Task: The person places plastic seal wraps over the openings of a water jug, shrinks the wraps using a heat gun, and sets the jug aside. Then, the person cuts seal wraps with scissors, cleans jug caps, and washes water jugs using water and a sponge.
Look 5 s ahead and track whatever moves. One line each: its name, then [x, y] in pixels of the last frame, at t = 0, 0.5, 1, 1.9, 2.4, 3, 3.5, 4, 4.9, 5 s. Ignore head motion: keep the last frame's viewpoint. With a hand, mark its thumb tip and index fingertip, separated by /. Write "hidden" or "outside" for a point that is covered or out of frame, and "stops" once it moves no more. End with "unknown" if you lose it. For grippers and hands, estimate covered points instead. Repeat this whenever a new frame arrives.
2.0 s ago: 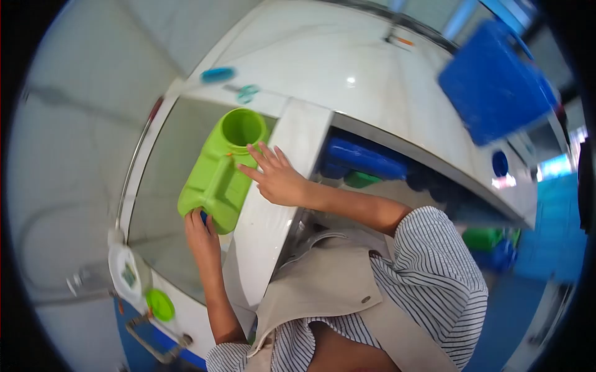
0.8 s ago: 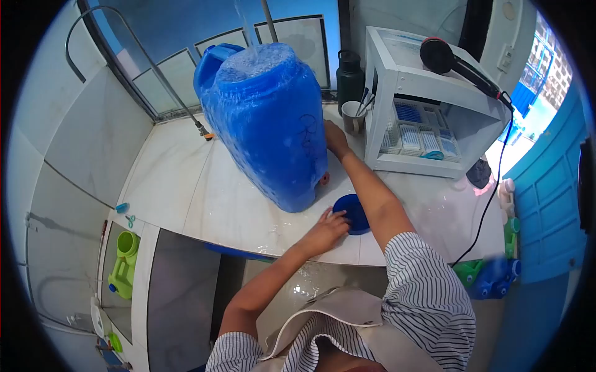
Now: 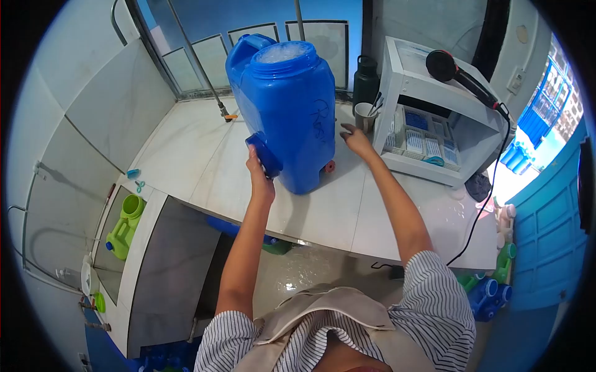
dark blue round jug lid: [264, 154] [294, 50] [284, 56] hidden hidden hidden [291, 51] [283, 54] stops
left hand: [250, 149]/[257, 148] [304, 52]/[287, 42] [249, 48]/[242, 48] [90, 247]/[89, 247] [81, 288]/[85, 294] [97, 196]/[106, 186] [268, 58]/[268, 59] [304, 106]/[288, 72] [395, 149]/[397, 141] [400, 141]/[400, 134]
right hand: [341, 132]/[342, 124] [304, 30]/[289, 28] [301, 17]/[297, 32] [111, 246]/[109, 237] [89, 264]/[89, 260] [107, 155]/[114, 148] [301, 43]/[305, 44] [406, 132]/[406, 132] [438, 112]/[440, 105] [447, 117]/[450, 108]

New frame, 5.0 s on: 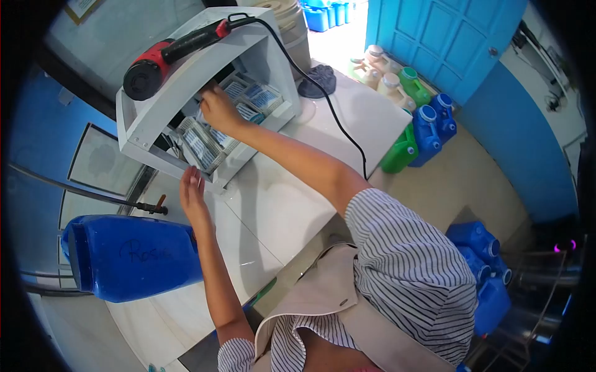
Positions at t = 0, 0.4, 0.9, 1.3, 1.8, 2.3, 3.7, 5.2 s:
large printed plastic seal band: [207, 97] [210, 168] [93, 281] [72, 275] [76, 271] [76, 264] [82, 267] [84, 264]
left hand: [194, 178]/[191, 167] [201, 176]/[201, 166] [101, 315]/[92, 310] [69, 298]/[60, 289] [74, 299]/[61, 278] [69, 286]/[60, 267] [62, 298]/[65, 274] [40, 255]/[57, 237]
right hand: [204, 99]/[196, 90] [227, 169]/[220, 162] [120, 266]/[97, 265] [71, 243]/[55, 238] [71, 239]/[56, 233] [67, 238]/[57, 231] [41, 232]/[50, 217] [170, 74]/[169, 63]

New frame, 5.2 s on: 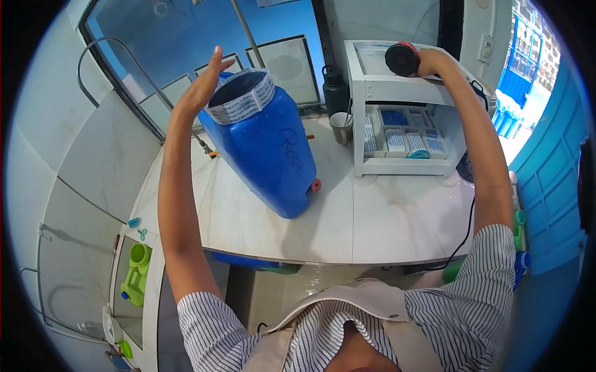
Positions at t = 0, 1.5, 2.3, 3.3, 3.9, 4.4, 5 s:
red and black heat gun: [408, 60] [374, 65] [205, 54] [309, 39] [327, 18] [295, 10] [402, 57]
left hand: [222, 51]/[236, 64] [234, 118]/[198, 111] [233, 119]/[206, 112] [236, 119]/[207, 115] [235, 120]/[205, 117] [222, 113]/[207, 95] [221, 77]/[231, 78]
right hand: [418, 75]/[419, 67] [398, 93]/[383, 95] [276, 52]/[286, 56] [391, 64]/[378, 72] [375, 39]/[370, 46] [322, 24]/[324, 34] [409, 84]/[394, 93]

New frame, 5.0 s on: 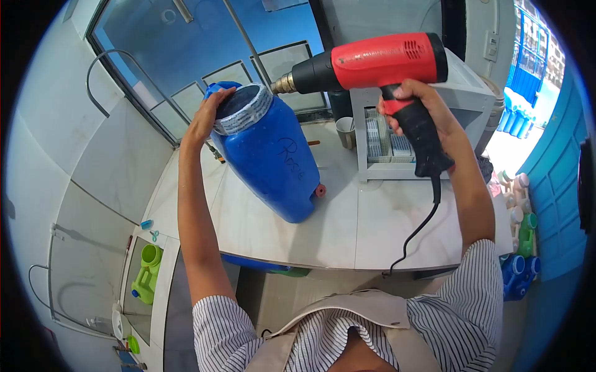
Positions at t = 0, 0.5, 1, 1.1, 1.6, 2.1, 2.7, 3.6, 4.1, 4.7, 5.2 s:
large blue water jug: [270, 153] [270, 153] [229, 153] [221, 153] [251, 157] [249, 158] [258, 153] [271, 152] stops
red and black heat gun: [382, 63] [338, 184] [213, 238] [204, 229] [195, 187] [144, 97] [257, 23] [344, 204] [388, 128] [408, 60] [405, 69]
left hand: [220, 90]/[231, 89] [213, 91]/[231, 88] [178, 98]/[200, 82] [171, 102]/[194, 86] [174, 117]/[195, 102] [174, 131]/[187, 113] [200, 101]/[220, 95] [212, 63]/[242, 67] [244, 69]/[246, 66] [263, 108]/[264, 81] [266, 103]/[266, 78]
right hand: [398, 90]/[384, 99] [328, 238]/[325, 215] [208, 265]/[217, 240] [201, 263]/[209, 233] [205, 241]/[217, 222] [150, 127]/[174, 130] [276, 38]/[291, 48] [338, 246]/[334, 227] [388, 168]/[372, 161] [424, 72]/[426, 62] [422, 106]/[420, 103]

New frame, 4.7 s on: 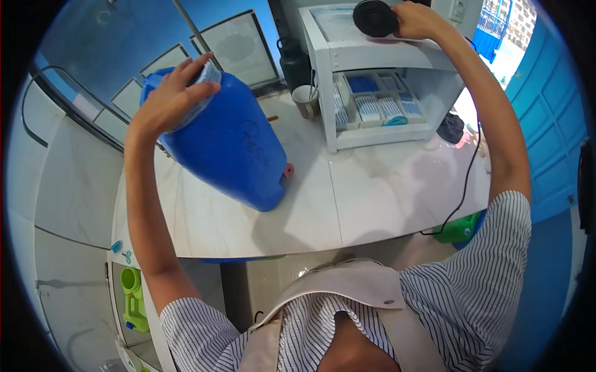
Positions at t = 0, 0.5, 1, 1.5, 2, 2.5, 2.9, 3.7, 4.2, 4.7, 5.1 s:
red and black heat gun: [380, 19] [383, 27] [383, 27] [383, 27] [383, 27] [374, 26] [365, 22] [467, 127] [370, 181] [353, 172] [356, 174]
small printed plastic seal sleeve: hidden hidden hidden [341, 146] [334, 177] [291, 170] [291, 167] [289, 171] stops
left hand: [212, 89]/[208, 57] [215, 82]/[211, 52] [309, 173]/[315, 159] [341, 151]/[343, 151] [326, 180]/[323, 186] [300, 182]/[299, 179] [301, 176]/[301, 174] [303, 180]/[301, 175] [286, 183]/[285, 177] [282, 182]/[282, 174] [280, 183]/[282, 174]
right hand: [400, 31]/[401, 21] [407, 68]/[403, 64] [389, 112]/[388, 109] [349, 157]/[347, 137] [341, 171]/[340, 175] [402, 15]/outside [384, 33]/[386, 27] [471, 171]/[456, 154] [374, 207]/[369, 202] [357, 198]/[354, 195] [359, 200]/[358, 196]

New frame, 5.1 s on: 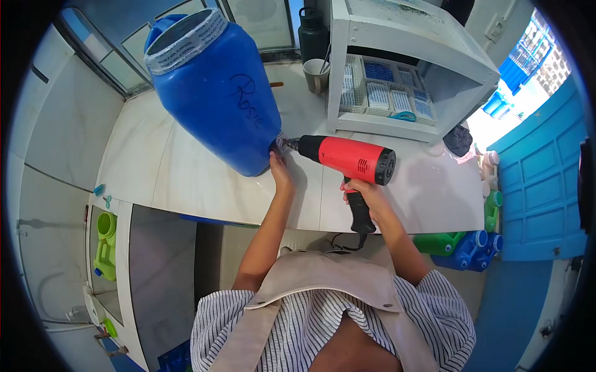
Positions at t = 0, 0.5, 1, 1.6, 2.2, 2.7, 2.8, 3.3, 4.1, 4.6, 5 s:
red and black heat gun: [349, 158] [363, 159] outside [400, 9] stops
small printed plastic seal sleeve: hidden hidden hidden hidden hidden hidden hidden hidden [323, 108] [197, 144] [145, 209]
left hand: [269, 151]/[274, 142] [269, 156]/[278, 145] [255, 158]/[272, 156] [162, 72]/[180, 67] [176, 178]/[175, 174] [206, 183]/[193, 183] [223, 182]/[201, 187] [342, 154]/[335, 128] [314, 111]/[315, 108] [188, 159]/[192, 145] [129, 204]/[132, 200]
right hand: [347, 186]/[347, 182] [358, 190]/[356, 184] [445, 17]/[449, 4] [198, 132]/[235, 87] [282, 20]/[269, 25] [405, 105]/[404, 97] [428, 111]/[426, 106] [428, 108]/[426, 107] [336, 117]/[329, 109] [220, 178]/[216, 162] [142, 201]/[142, 192]

